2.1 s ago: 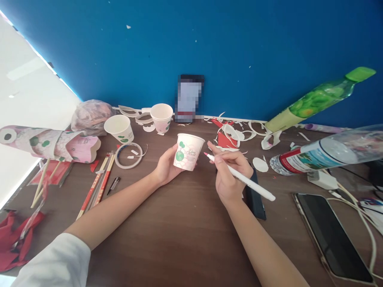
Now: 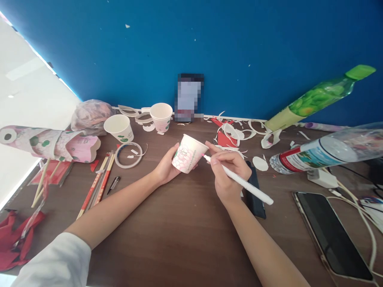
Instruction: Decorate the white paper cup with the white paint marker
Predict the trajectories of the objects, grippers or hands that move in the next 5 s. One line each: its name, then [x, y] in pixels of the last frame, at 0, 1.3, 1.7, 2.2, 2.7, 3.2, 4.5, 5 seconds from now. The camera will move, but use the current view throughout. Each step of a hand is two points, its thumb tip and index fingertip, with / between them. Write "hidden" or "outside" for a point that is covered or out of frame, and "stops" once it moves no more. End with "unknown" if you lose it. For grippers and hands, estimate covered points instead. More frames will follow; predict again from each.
white paint marker: [239, 179] [219, 174] [237, 187] [226, 189] [229, 190] [231, 191] [235, 190] [234, 190]
left hand: [181, 142]/[197, 146] [191, 154]/[191, 146] [197, 160]/[191, 147] [199, 161]/[191, 149] stops
right hand: [212, 157]/[215, 163] [209, 156]/[206, 149] [216, 163]/[219, 161] [204, 166]/[206, 169] [206, 167]/[206, 170] [208, 168]/[208, 170] [212, 167]/[214, 172] [212, 167]/[214, 171]

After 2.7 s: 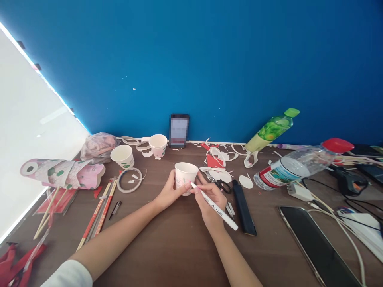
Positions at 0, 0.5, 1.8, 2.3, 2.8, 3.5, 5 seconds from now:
white paint marker: [215, 206] [216, 207] [220, 206] [219, 206] [219, 204] [225, 203] [219, 206]
right hand: [195, 187]/[196, 190] [197, 188]/[197, 190] [200, 187]/[202, 191] [200, 187]/[202, 190] [200, 185]/[204, 190] [213, 184]/[207, 187] [200, 186]/[201, 188]

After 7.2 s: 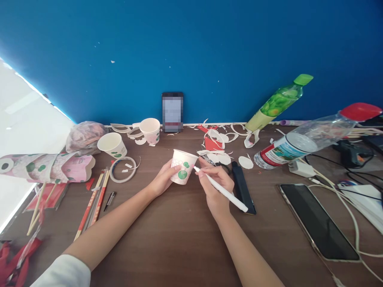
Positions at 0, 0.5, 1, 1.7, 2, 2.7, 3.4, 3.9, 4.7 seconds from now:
left hand: [181, 166]/[187, 160] [179, 161]/[186, 161] [178, 159]/[187, 164] [177, 159]/[187, 164] [177, 159]/[187, 165] [176, 157]/[187, 165] [174, 157]/[188, 165] [175, 158]/[188, 165] [179, 161]/[187, 160]

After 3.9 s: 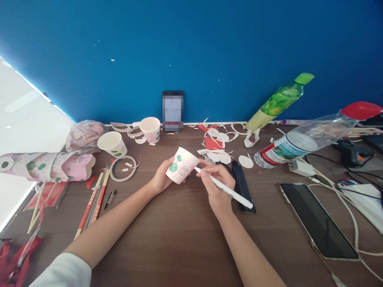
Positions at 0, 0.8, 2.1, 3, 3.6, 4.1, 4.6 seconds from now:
white paint marker: [224, 187] [222, 188] [220, 191] [217, 191] [221, 192] [218, 194] [212, 194]
left hand: [175, 156]/[188, 164] [179, 160]/[187, 159] [182, 163]/[186, 160] [187, 170]/[182, 159] [185, 169]/[182, 159] [187, 170]/[179, 159] [189, 174]/[178, 157]
right hand: [201, 170]/[202, 174] [199, 171]/[200, 172] [198, 173]/[200, 172] [196, 175]/[196, 175] [199, 174]/[200, 175] [197, 177]/[198, 177] [192, 177]/[191, 177]

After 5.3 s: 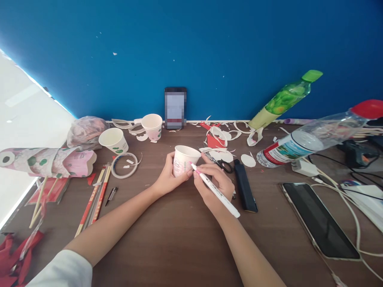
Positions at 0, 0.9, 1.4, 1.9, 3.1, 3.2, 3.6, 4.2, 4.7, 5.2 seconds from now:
white paint marker: [215, 191] [222, 193] [222, 191] [224, 191] [225, 189] [225, 190] [230, 191] [212, 196] [210, 194] [213, 194]
right hand: [196, 173]/[196, 172] [199, 173]/[200, 175] [199, 173]/[200, 173] [200, 173]/[202, 174] [203, 170]/[204, 172] [203, 171]/[205, 173] [211, 167]/[211, 167] [195, 176]/[195, 178] [193, 175]/[192, 176] [196, 175]/[195, 176]

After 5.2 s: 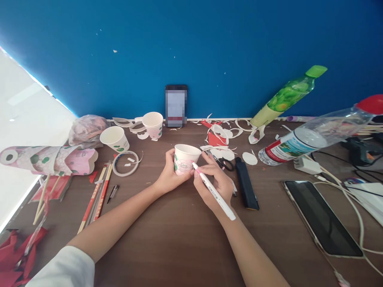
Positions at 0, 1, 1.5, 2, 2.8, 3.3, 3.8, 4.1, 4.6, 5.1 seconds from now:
white paint marker: [214, 191] [204, 198] [201, 194] [203, 193] [210, 200] [211, 197] [205, 195] [205, 194] [208, 194] [209, 196]
right hand: [197, 173]/[196, 173] [190, 177]/[189, 180] [189, 174]/[187, 177] [190, 172]/[190, 176] [194, 176]/[194, 180] [195, 176]/[196, 177] [192, 175]/[192, 178] [192, 175]/[191, 177] [195, 175]/[193, 176] [195, 175]/[194, 178]

